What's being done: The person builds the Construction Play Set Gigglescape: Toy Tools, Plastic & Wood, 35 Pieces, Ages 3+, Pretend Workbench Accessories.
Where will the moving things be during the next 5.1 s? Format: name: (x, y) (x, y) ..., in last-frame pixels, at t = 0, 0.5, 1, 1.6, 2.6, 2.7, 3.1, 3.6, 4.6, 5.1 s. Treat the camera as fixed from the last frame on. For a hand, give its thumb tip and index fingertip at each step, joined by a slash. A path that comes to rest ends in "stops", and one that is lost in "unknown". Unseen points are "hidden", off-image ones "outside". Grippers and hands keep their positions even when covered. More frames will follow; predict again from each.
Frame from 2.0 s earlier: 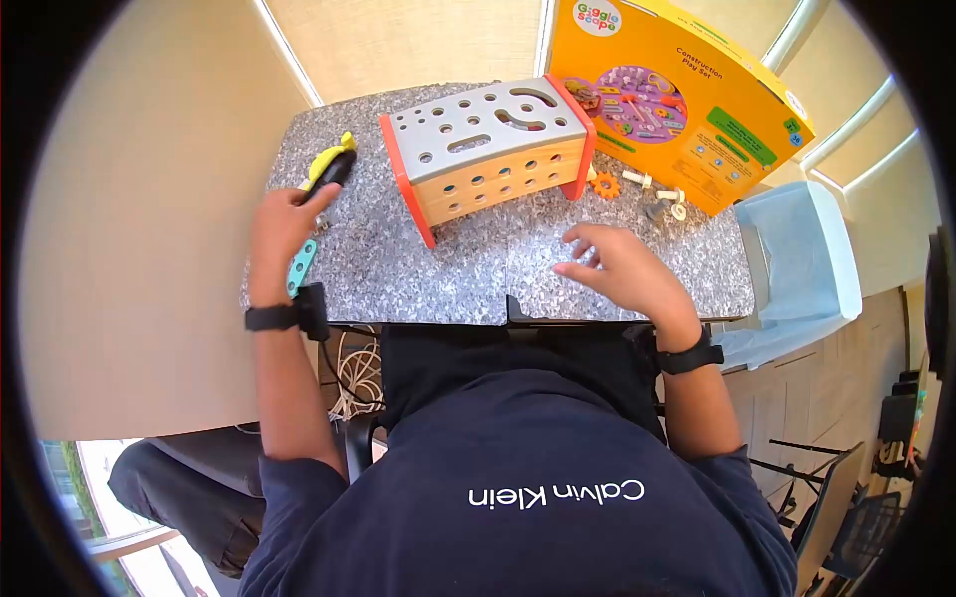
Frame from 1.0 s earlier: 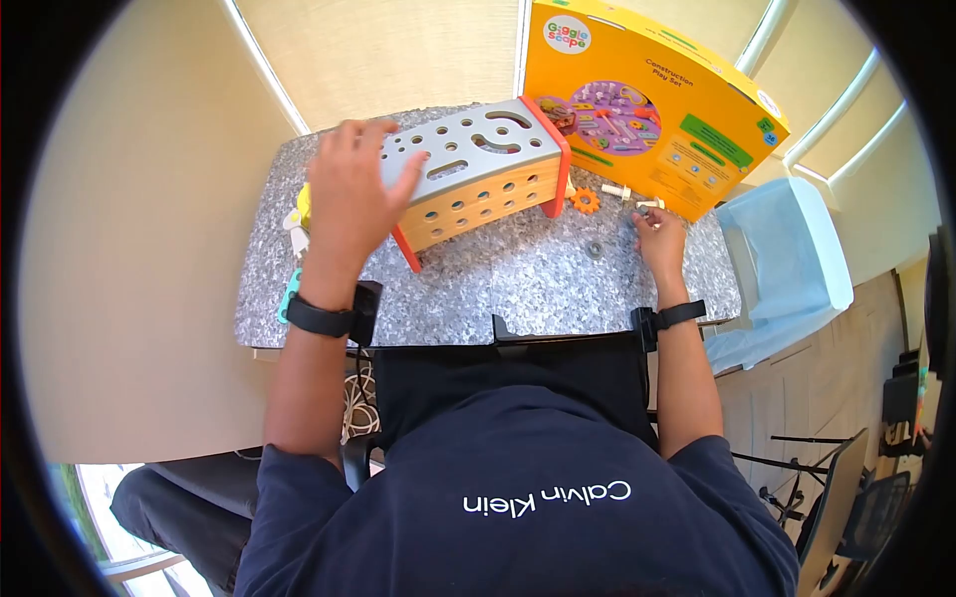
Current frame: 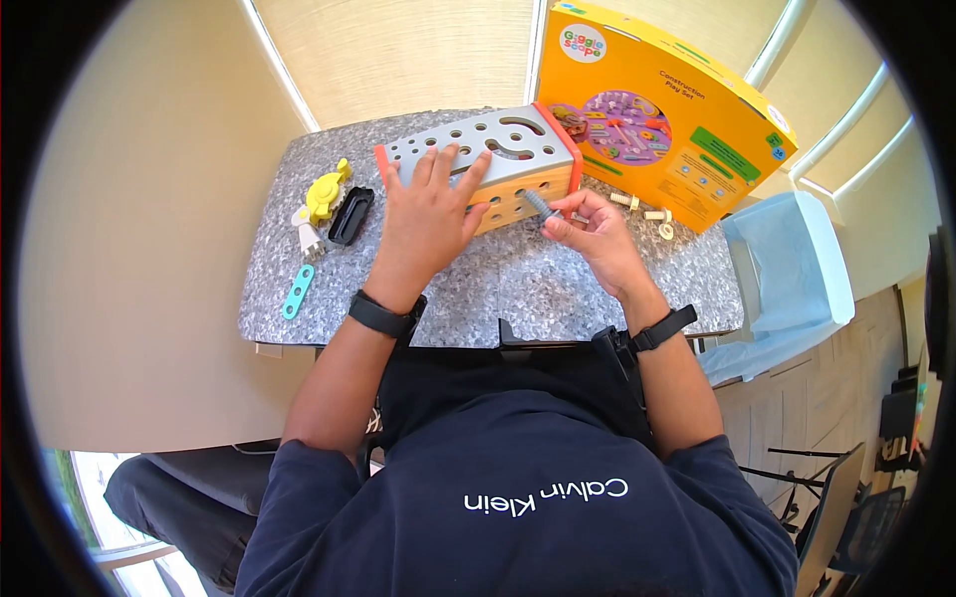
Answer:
wooden toy workbench with red ends: (482, 175) (482, 173) (480, 177) (458, 155) (521, 217) stops
gray toy bolt: (539, 204) (523, 199) hidden hidden (489, 182) (485, 183) (480, 181) (480, 182) (477, 177) (475, 175)
gray toy nut: hidden hidden hidden (599, 257) (504, 182) (497, 181) (489, 181) (490, 189) (505, 219) (485, 177)
left hand: (482, 199)/(487, 150) (482, 199)/(487, 149) (520, 203)/(536, 147) (491, 165)/(504, 92) (469, 193)/(474, 130) (468, 193)/(471, 130) (466, 197)/(474, 139) (465, 194)/(471, 136) (466, 185)/(465, 133) (467, 178)/(468, 133)
right hand: (549, 217)/(553, 205) (522, 204)/(540, 198) (550, 210)/(570, 219) (598, 261)/(601, 245) (513, 191)/(506, 169) (506, 189)/(501, 166) (491, 165)/(490, 178) (497, 172)/(494, 177) (497, 241)/(490, 225) (486, 171)/(492, 158)

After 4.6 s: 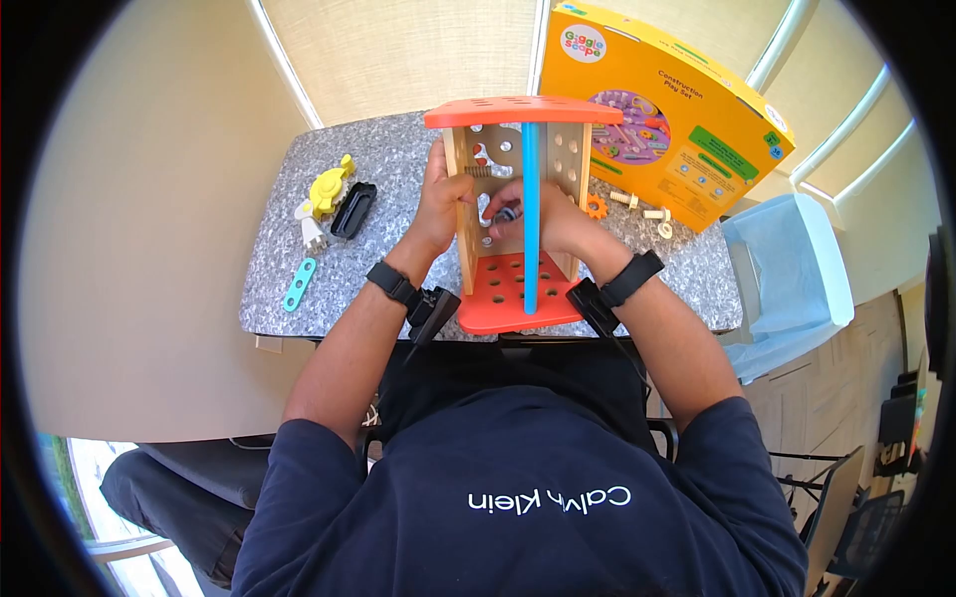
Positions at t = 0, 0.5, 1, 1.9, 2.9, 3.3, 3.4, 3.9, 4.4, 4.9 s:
gray toy nut: (505, 215) (486, 173) (485, 168) (485, 165) (482, 166) stops
left hand: (468, 179)/(467, 129) (468, 173)/(470, 129) (468, 171)/(468, 131) (461, 178)/(466, 132) (464, 173)/(463, 131) (469, 172)/(470, 136) (469, 160)/(469, 134) (437, 134)/(476, 143) stops
right hand: (497, 236)/(490, 220) (487, 166)/(493, 154) (487, 157)/(484, 149) (490, 159)/(480, 151) (482, 151)/(480, 148) (475, 143)/(486, 181) (476, 141)/(486, 176) (479, 146)/(486, 176) (476, 154)/(479, 164) (475, 160)/(481, 159)

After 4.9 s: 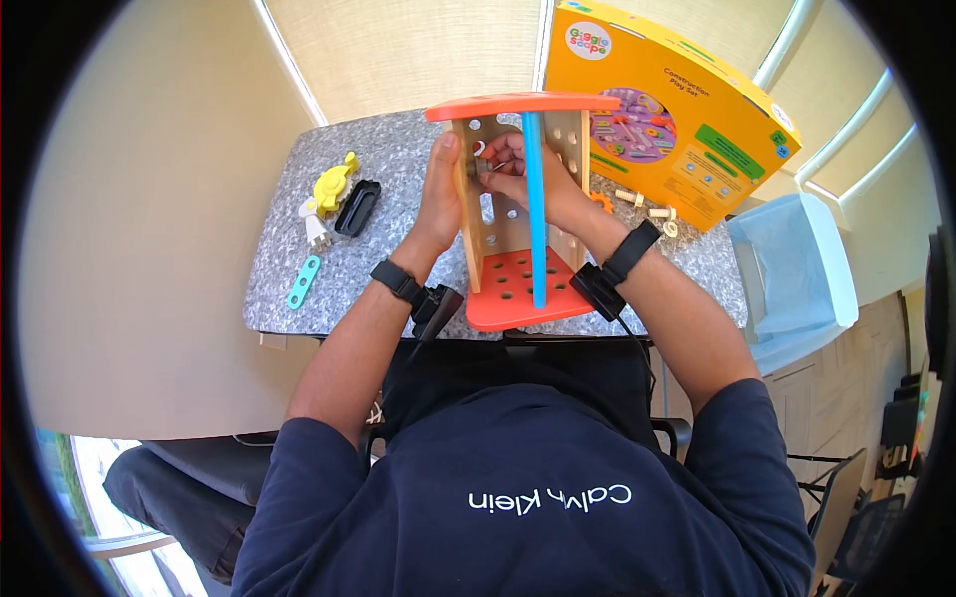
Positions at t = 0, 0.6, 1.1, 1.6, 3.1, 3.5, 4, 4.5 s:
left hand: (438, 129)/(485, 134) (437, 129)/(485, 134) (444, 131)/(484, 132) (440, 131)/(487, 129) (439, 137)/(490, 147) (440, 137)/(492, 142) (448, 137)/(480, 139) (469, 165)/(466, 137)
right hand: (479, 158)/(485, 157) (476, 155)/(482, 158) (476, 160)/(479, 159) (473, 164)/(480, 158) (468, 159)/(473, 172) (465, 165)/(470, 169) (467, 161)/(470, 181) (506, 151)/(487, 173)

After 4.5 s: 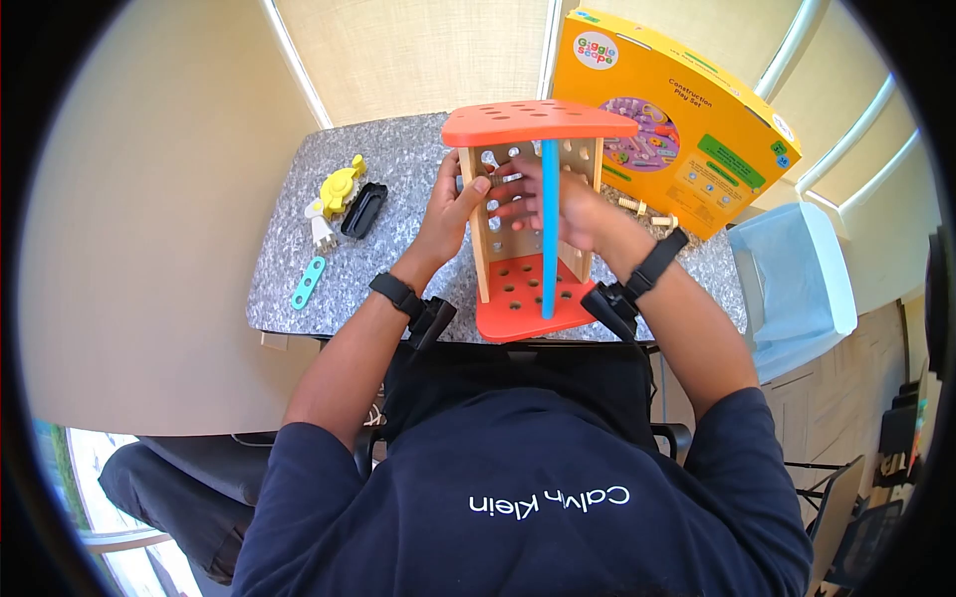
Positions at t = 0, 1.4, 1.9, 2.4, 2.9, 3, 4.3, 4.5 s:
wooden toy workbench with red ends: (535, 215) (486, 172) (487, 171) (488, 173) (494, 174) (495, 174) (502, 177) (502, 178)
orange toy gear: hidden (604, 212) (591, 209) (601, 214) (601, 219) (602, 220) (491, 204) (491, 206)
white toy bolt: hidden (587, 195) (583, 189) (609, 192) (613, 212) (614, 212) (509, 219) (509, 230)
left hand: (479, 169)/(475, 142) (529, 202)/(544, 137) (530, 199)/(551, 139) (528, 202)/(553, 148) (451, 231)/(444, 126) (450, 228)/(445, 125) (470, 215)/(447, 131) (473, 216)/(449, 130)
right hand: (515, 157)/(496, 178) (613, 225)/(615, 207) (591, 217)/(584, 200) (610, 200)/(613, 180) (603, 227)/(612, 207) (602, 225)/(614, 207) (513, 226)/(515, 196) (514, 248)/(520, 218)

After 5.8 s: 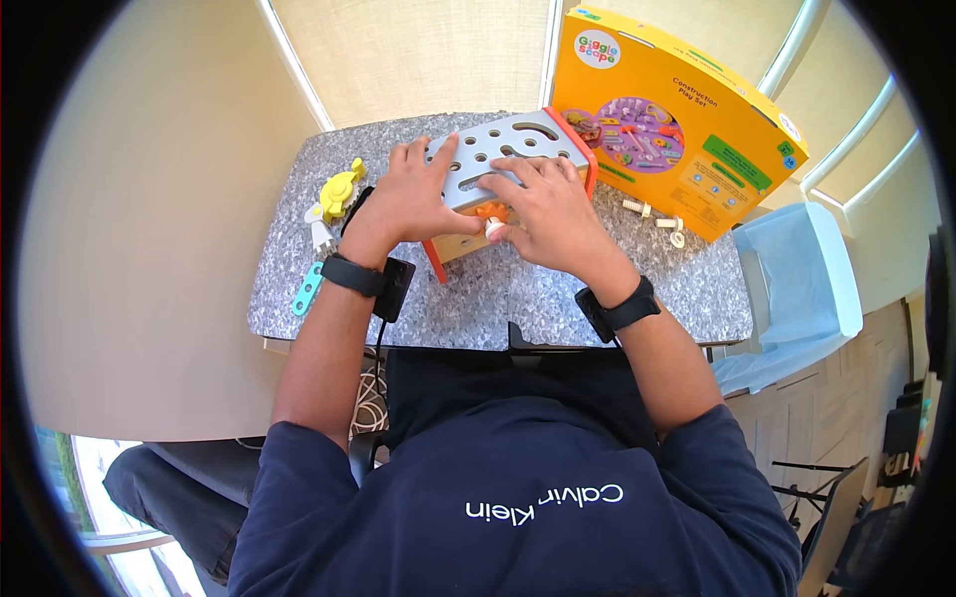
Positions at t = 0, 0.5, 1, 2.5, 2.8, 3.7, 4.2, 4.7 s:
wooden toy workbench with red ends: (503, 184) (505, 183) (505, 182) (507, 185) (507, 185) (500, 185) (502, 183) (495, 154)
gray toy bolt: (548, 195) (548, 195) (548, 195) (548, 195) (548, 195) (548, 195) (548, 195) (499, 121)
orange toy gear: (490, 215) (492, 214) (493, 219) (523, 213) (523, 213) (523, 213) (523, 213) (444, 163)
white toy bolt: (494, 228) (495, 228) (500, 225) (532, 216) (532, 216) (532, 216) (532, 216) (436, 163)
white toy bolt: (636, 207) (636, 207) (636, 207) (486, 153) (442, 150) (412, 209) hidden hidden
left hand: (470, 223)/(450, 134) (473, 222)/(450, 134) (483, 197)/(448, 134) (469, 182)/(470, 148) (424, 169)/(434, 149) (417, 207)/(407, 203) (498, 248)/(419, 178) (446, 231)/(430, 170)
right hand: (498, 226)/(488, 181) (497, 224)/(489, 183) (500, 225)/(492, 176) (489, 181)/(501, 164) (449, 195)/(452, 175) (574, 139)/(588, 119) (577, 183)/(584, 169) (596, 145)/(604, 114)

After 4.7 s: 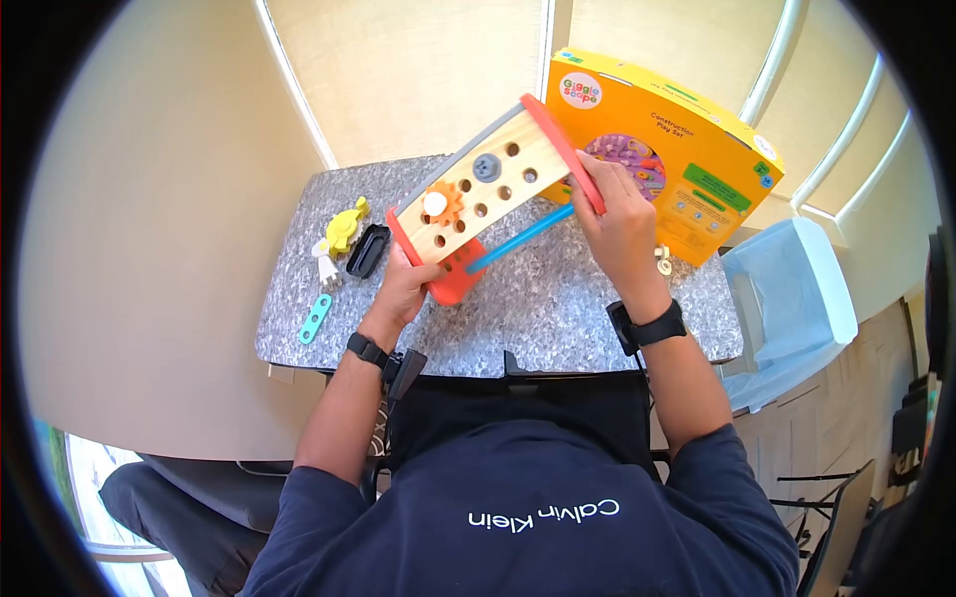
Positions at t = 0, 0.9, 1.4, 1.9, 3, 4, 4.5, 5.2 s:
wooden toy workbench with red ends: (487, 194) (513, 217) (506, 222) (506, 217) stops
gray toy bolt: (487, 167) (459, 191) (449, 205) stops
orange toy gear: (442, 203) (448, 229) (448, 238) stops
white toy bolt: (435, 203) (440, 229) hidden hidden hidden hidden hidden hidden
white toy nut: (665, 267) (665, 267) (665, 267) (665, 264) (507, 248) stops
left hand: (444, 266)/(430, 209) (436, 236)/(460, 232) (481, 248)/(446, 179) (477, 239)/(448, 171) (484, 244)/(458, 168) (488, 246)/(452, 170) stops
right hand: (577, 183)/(583, 153) (518, 185)/(506, 147) (514, 216)/(521, 175) (666, 258)/(673, 261) (518, 251)/(508, 234) (513, 246)/(512, 245) (512, 249)/(504, 236) (509, 250)/(502, 235)

